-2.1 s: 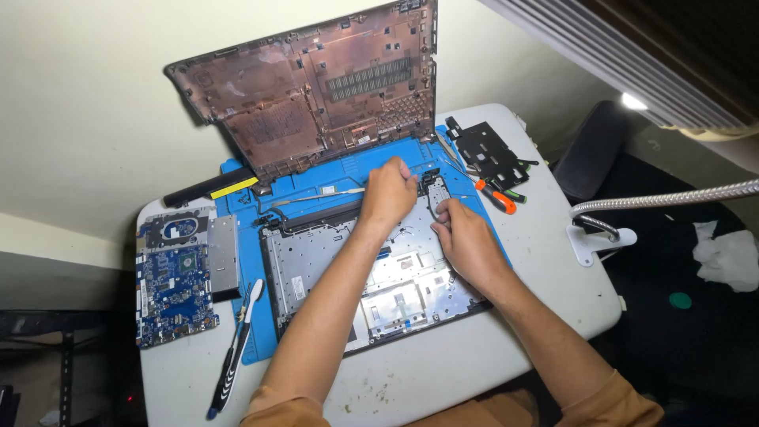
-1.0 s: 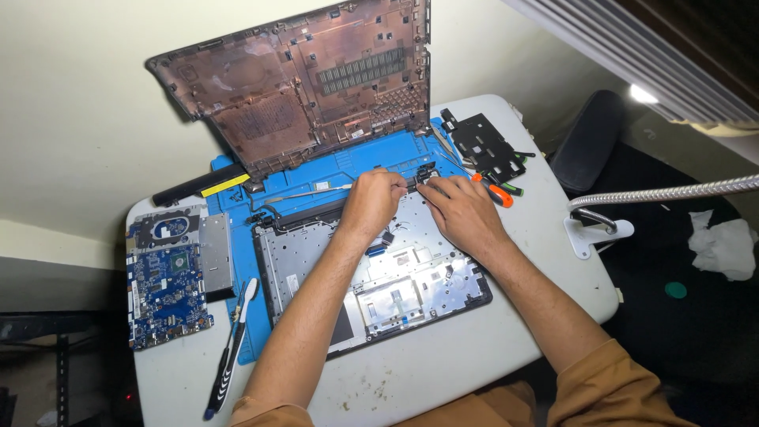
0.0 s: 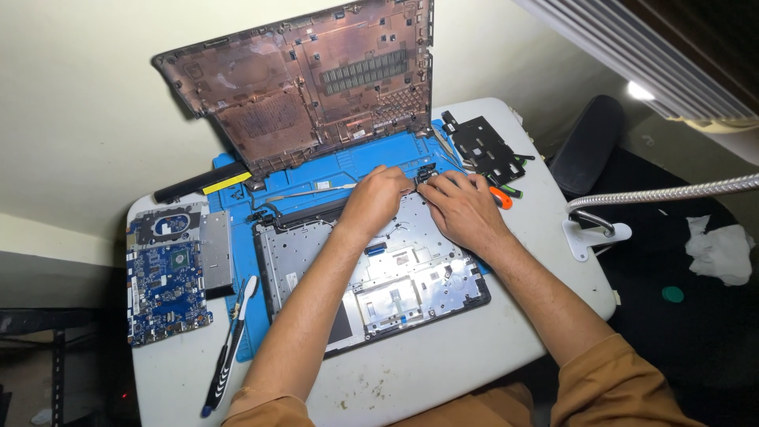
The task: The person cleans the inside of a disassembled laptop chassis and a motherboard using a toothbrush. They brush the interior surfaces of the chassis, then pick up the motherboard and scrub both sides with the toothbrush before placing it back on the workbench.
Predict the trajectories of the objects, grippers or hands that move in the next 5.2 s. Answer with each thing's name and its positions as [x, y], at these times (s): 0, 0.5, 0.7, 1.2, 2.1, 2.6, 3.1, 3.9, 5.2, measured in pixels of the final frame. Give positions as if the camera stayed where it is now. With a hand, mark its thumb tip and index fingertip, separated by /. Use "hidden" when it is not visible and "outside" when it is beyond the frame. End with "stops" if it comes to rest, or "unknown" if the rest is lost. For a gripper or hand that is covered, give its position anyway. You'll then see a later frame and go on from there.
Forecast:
left hand: [404, 190]/[411, 191] [401, 195]/[412, 197] [401, 195]/[412, 198] [407, 196]/[415, 198] [385, 180]/[392, 178] [402, 192]/[408, 190] [402, 198]/[411, 198] stops
right hand: [431, 203]/[422, 194] [429, 182]/[433, 165] [426, 188]/[434, 160] [425, 184]/[423, 161] [426, 200]/[419, 191] [426, 202]/[421, 191] [439, 194]/[428, 190] stops

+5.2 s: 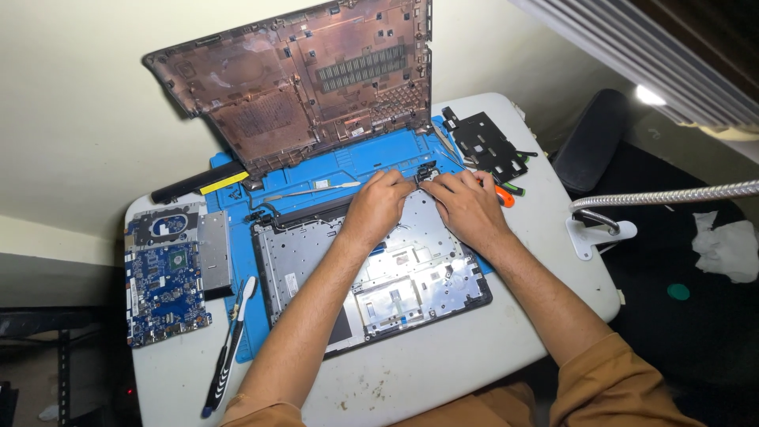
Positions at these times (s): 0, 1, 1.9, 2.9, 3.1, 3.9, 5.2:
thin black cable with connector: [415, 187] [410, 186] [405, 183] [413, 187] [398, 192] [403, 191] [385, 197]
left hand: [404, 193]/[413, 192] [401, 192]/[407, 190] [399, 180]/[403, 177] [400, 197]/[410, 195] [387, 194]/[391, 178] [396, 198]/[400, 198] [369, 201]/[377, 197]
right hand: [439, 198]/[425, 189] [440, 199]/[425, 190] [435, 199]/[422, 190] [433, 193]/[426, 189] [424, 187]/[426, 189] [418, 190]/[424, 191] [420, 193]/[422, 188]

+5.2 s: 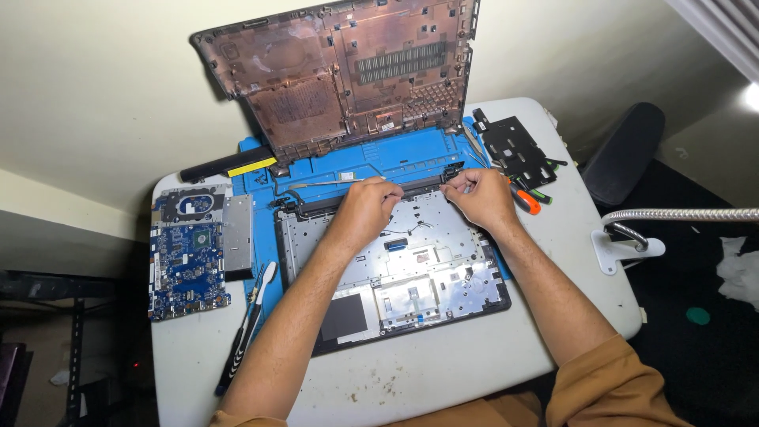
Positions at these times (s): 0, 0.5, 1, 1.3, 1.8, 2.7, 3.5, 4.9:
thin black cable with connector: [410, 195] [418, 201] [412, 194] [405, 197] [387, 201] [412, 202] [419, 208] [422, 210]
left hand: [395, 197]/[402, 193] [400, 211]/[407, 210] [390, 193]/[397, 189] [381, 208]/[388, 195] [354, 215]/[358, 202] [390, 213]/[399, 207] [409, 215]/[417, 215] [429, 223]/[431, 209]
right hand: [446, 193]/[448, 188] [445, 194]/[449, 188] [443, 193]/[448, 188] [453, 194]/[451, 188] [465, 193]/[449, 185] [435, 209]/[426, 199] [436, 210]/[425, 203] [434, 234]/[428, 214]

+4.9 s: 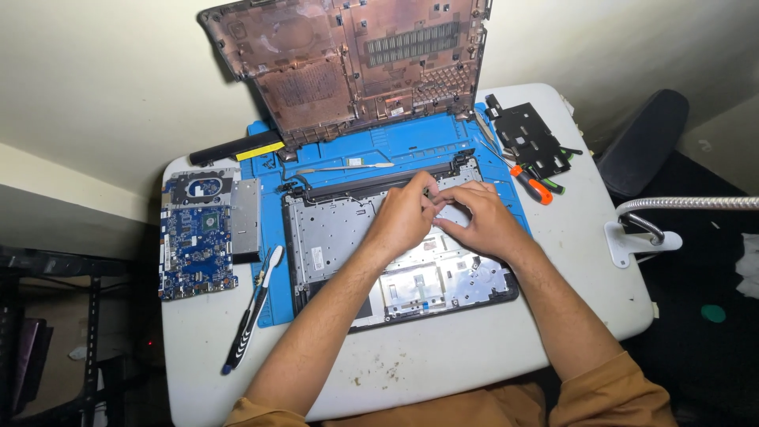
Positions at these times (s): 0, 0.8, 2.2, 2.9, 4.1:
thin black cable with connector: [429, 198] [431, 204] [427, 208] [428, 205] [420, 217]
left hand: [436, 212]/[438, 197] [411, 213]/[424, 211] [353, 271]/[326, 302] [357, 280]/[342, 298] [166, 289]/[140, 291]
right hand: [441, 223]/[436, 203] [442, 214]/[439, 214] [436, 226]/[437, 214] [443, 205]/[446, 203] [316, 228]/[307, 223]

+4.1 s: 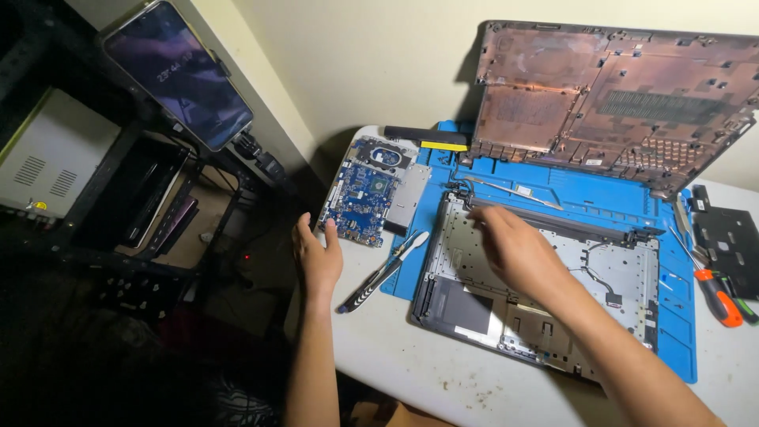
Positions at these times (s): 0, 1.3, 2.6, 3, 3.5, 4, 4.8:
blue motherboard: [361, 204] [375, 207] [446, 221] [575, 262] [567, 270] [559, 276] [544, 284]
black and white toothbrush: [384, 272] [384, 272] [384, 272] [384, 272] [395, 270] [474, 288] [462, 256]
left hand: [327, 222]/[306, 215] [340, 230]/[338, 223] [395, 279]/[400, 265] [418, 281]/[410, 277] [393, 279]/[393, 265] [457, 301]/[476, 278] [433, 255]/[471, 255]
right hand: [479, 232]/[472, 224] [391, 174]/[394, 164] [521, 211]/[469, 201] [633, 270]/[601, 259] [627, 282]/[604, 276] [622, 281]/[584, 271] [602, 287]/[558, 281]

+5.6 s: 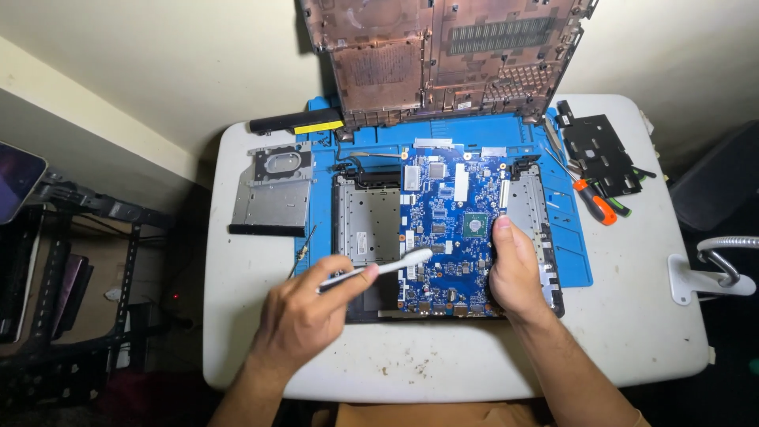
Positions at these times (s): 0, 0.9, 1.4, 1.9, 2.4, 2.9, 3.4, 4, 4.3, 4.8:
blue motherboard: [452, 232] [439, 254] [421, 284] [417, 301] [418, 291] [428, 282] [443, 264] [438, 253] [436, 259] [421, 290]
black and white toothbrush: [366, 272] [368, 284] [350, 241] [365, 242] [353, 239] [320, 251] [350, 288] [372, 312] [361, 295] [321, 243]
left hand: [341, 279]/[372, 269] [335, 288]/[372, 282] [335, 251]/[358, 241] [338, 250]/[374, 240] [332, 249]/[362, 236] [297, 263]/[325, 246] [318, 297]/[356, 287] [350, 316]/[380, 309] [333, 303]/[368, 292] [285, 256]/[329, 241]
right hand: [503, 220]/[467, 223] [488, 238]/[454, 244] [467, 259]/[434, 256] [453, 270]/[421, 263] [456, 263]/[424, 262] [469, 256]/[445, 273] [488, 243]/[476, 268] [486, 233]/[455, 244] [481, 238]/[451, 248] [460, 263]/[429, 262]

